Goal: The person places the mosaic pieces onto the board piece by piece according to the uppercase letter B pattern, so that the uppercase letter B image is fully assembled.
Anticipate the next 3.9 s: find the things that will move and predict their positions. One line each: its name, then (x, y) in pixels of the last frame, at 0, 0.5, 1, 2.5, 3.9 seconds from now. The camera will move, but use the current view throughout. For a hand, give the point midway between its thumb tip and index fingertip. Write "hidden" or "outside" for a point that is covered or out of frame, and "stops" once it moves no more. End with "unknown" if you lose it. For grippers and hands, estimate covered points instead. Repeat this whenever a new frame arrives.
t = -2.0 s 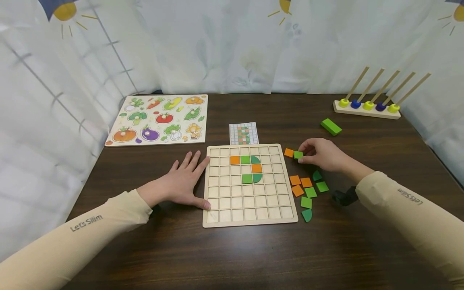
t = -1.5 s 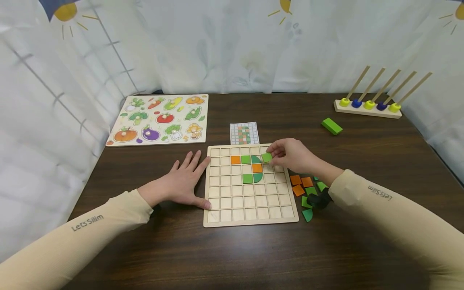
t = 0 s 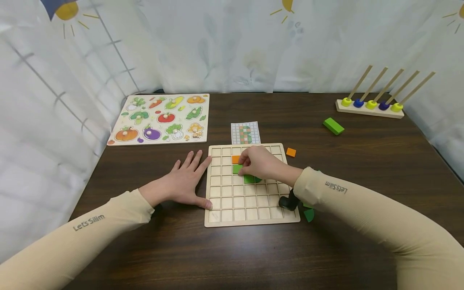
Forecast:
orange square tile: (291, 152) (291, 152) hidden (272, 156) (238, 179)
right hand: (231, 172) (231, 172) (265, 151) (268, 158) (233, 183)

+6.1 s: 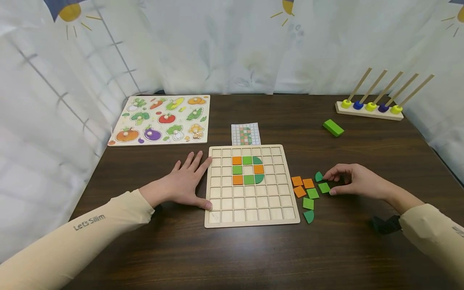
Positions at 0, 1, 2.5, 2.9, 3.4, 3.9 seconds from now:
light green square tile: (324, 188) (305, 172) (238, 193) stops
right hand: (322, 186) (302, 176) (234, 200) (234, 203) (244, 194) (294, 175)

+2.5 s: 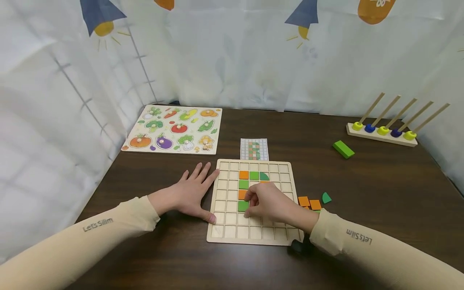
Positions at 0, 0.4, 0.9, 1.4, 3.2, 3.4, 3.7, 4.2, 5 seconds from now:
orange square tile: (315, 205) (315, 205) (315, 205) (315, 205) (273, 199) (262, 205) (256, 206) stops
right hand: (239, 213) (239, 216) (249, 208) (300, 193) (270, 203) (259, 209) (252, 211) (251, 211) (267, 201)

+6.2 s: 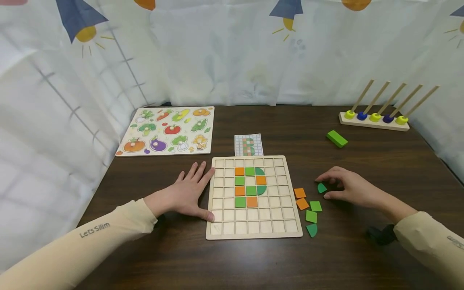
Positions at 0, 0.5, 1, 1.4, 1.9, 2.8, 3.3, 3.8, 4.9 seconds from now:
dark green quarter-circle tile: (321, 188) (322, 186) (317, 185) (284, 189) (266, 200) (268, 186) (265, 195) (265, 199) (266, 192)
right hand: (315, 190) (315, 190) (313, 189) (279, 193) (260, 202) (262, 189) (259, 198) (259, 201) (258, 193)

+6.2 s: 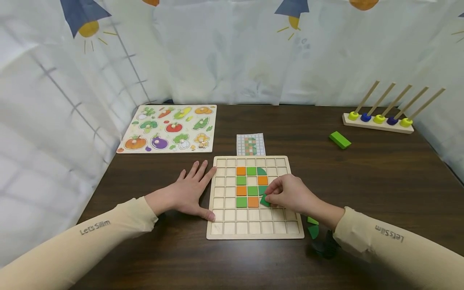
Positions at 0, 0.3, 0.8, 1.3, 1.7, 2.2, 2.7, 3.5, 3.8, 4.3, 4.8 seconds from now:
right hand: (259, 201) (258, 201) (257, 202) (257, 204) (260, 204) (260, 205) (270, 199) (311, 195) (303, 201) (311, 211) (312, 210)

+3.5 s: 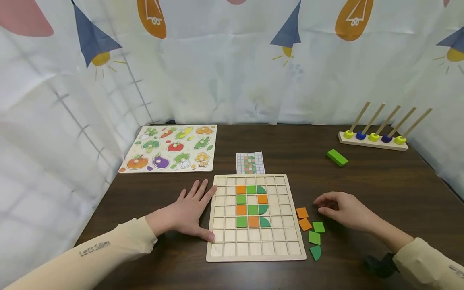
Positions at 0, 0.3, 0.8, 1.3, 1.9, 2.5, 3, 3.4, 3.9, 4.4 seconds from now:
light green square tile: (319, 227) (319, 227) (319, 227) (319, 221) (319, 214) (316, 220) (316, 220) (316, 218) (317, 218) (303, 209)
right hand: (311, 211) (303, 217) (311, 228) (312, 226) (312, 220) (311, 224) (302, 215) (303, 219) (310, 223) (298, 214)

